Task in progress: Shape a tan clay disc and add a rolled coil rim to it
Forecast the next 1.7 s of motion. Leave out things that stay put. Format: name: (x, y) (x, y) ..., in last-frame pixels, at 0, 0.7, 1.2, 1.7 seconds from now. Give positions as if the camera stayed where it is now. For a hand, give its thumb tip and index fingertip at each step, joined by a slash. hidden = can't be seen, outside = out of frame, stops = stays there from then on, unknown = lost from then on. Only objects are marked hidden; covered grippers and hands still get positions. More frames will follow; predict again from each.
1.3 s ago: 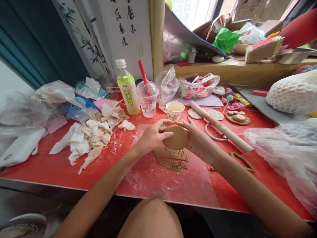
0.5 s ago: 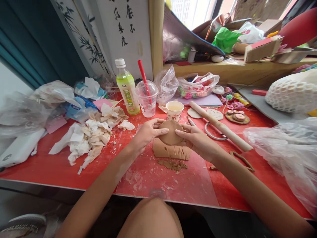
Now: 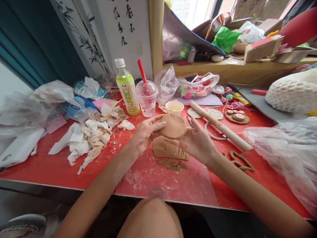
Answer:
round tan clay disc: (173, 126) (180, 135) (179, 135) (151, 151)
left hand: (166, 123)/(167, 115) (186, 152)/(187, 120) (189, 149)/(187, 119) (140, 127)/(155, 117)
right hand: (188, 118)/(171, 121) (192, 118)/(168, 123) (192, 117)/(169, 123) (151, 144)/(144, 105)

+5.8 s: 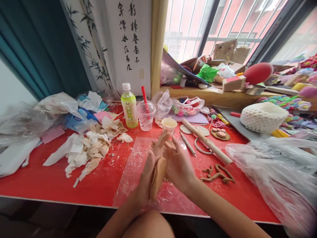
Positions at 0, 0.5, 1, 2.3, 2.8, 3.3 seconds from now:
round tan clay disc: (158, 178) (181, 166) (187, 179) (222, 197) (231, 176) (238, 158)
wooden rolling pin: (206, 141) (206, 141) (206, 141) (206, 141) (208, 143) (231, 100)
left hand: (148, 146)/(157, 131) (177, 135)/(187, 129) (188, 149)/(201, 143) (191, 145)/(191, 145) (198, 132)/(197, 134) (211, 96)/(211, 91)
right hand: (171, 138)/(150, 137) (200, 151)/(178, 150) (189, 150)/(173, 148) (219, 194)/(207, 175) unknown

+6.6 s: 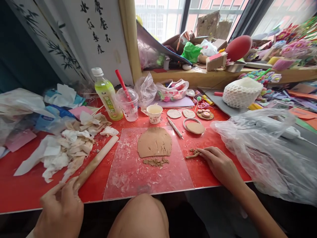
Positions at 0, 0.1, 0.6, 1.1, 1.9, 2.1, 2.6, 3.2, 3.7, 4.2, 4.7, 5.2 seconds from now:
wooden rolling pin: (87, 170) (81, 178) stops
bunch of tan clay strips: (195, 153) (196, 153) (202, 141) (158, 128) (158, 131) (158, 134) (156, 137) (137, 117) (139, 119) (149, 129) (151, 134) (152, 131)
right hand: (202, 155)/(195, 151) (203, 154)/(197, 150) (203, 136)/(194, 138) (155, 121)/(156, 129) (161, 126)/(155, 126) (159, 127)/(154, 127) (159, 135)/(151, 128) (149, 132)/(144, 132) (137, 131)/(132, 118) (156, 131)/(152, 119) (155, 133)/(149, 133) (157, 130)/(153, 130)

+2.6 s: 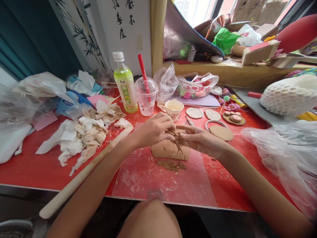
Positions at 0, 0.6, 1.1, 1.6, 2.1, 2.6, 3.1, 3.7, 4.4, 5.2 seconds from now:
bunch of tan clay strips: (176, 138) (158, 110) (158, 113) (168, 127) (171, 133) (172, 129) (175, 132) (176, 130) (176, 136) (174, 138)
left hand: (174, 136)/(173, 133) (158, 105)/(160, 105) (154, 108)/(156, 113) (175, 122)/(176, 121) (178, 127)/(181, 123) (175, 121)/(180, 124) (178, 131)/(180, 129) (173, 129)/(177, 130) (179, 128)/(183, 133) (176, 130)/(176, 136)
right hand: (180, 136)/(170, 126) (167, 130)/(161, 129) (154, 127)/(149, 111) (176, 130)/(172, 116) (176, 133)/(167, 131) (179, 129)/(172, 128) (178, 131)/(176, 122) (185, 125)/(182, 126) (183, 131)/(180, 129) (175, 139)/(168, 132)

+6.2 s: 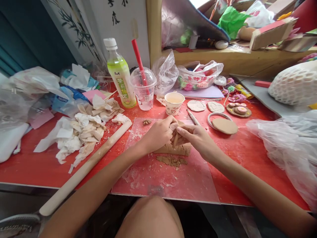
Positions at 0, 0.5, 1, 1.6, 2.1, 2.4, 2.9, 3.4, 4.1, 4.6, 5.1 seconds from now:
bunch of tan clay strips: (176, 135) (171, 122) (170, 129) (174, 125) (174, 128) (176, 128) (179, 114) (187, 107) (190, 114) (187, 120) (186, 125)
left hand: (177, 124)/(177, 129) (170, 115)/(173, 120) (177, 115)/(181, 127) (178, 120)/(184, 121) (173, 129)/(177, 129) (178, 126)/(178, 125) (177, 112)/(177, 111) (193, 92)/(190, 96) (195, 96)/(195, 95) (191, 112)/(187, 115) (192, 117)/(183, 122)
right hand: (175, 128)/(173, 138) (180, 125)/(178, 120) (185, 131)/(172, 124) (192, 120)/(194, 102) (177, 129)/(171, 124) (181, 125)/(174, 122) (190, 112)/(181, 114) (186, 117)/(179, 111) (195, 108)/(181, 115) (187, 119)/(190, 99) (183, 125)/(185, 101)

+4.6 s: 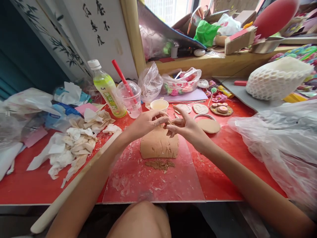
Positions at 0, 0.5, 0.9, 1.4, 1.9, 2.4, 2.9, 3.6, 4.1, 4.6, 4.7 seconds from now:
bunch of tan clay strips: (168, 125) (168, 130) (167, 123) (165, 124) (157, 108) (159, 106) (159, 102) (152, 102) (163, 129) stops
left hand: (169, 118)/(169, 121) (171, 122)/(165, 127) (165, 122)/(169, 111) (168, 123)/(164, 124) (157, 108)/(161, 107) (159, 104)/(160, 105) (160, 100)/(157, 101) (152, 97)/(152, 99) (161, 127)/(163, 126) stops
right hand: (167, 125)/(171, 105) (164, 130)/(166, 108) (171, 119)/(165, 120) (167, 122)/(162, 124) (178, 111)/(173, 114) (178, 113)/(174, 116) (175, 117)/(173, 118) (174, 121)/(171, 121) (163, 130)/(158, 129) (164, 129)/(165, 135) (163, 128)/(164, 135)

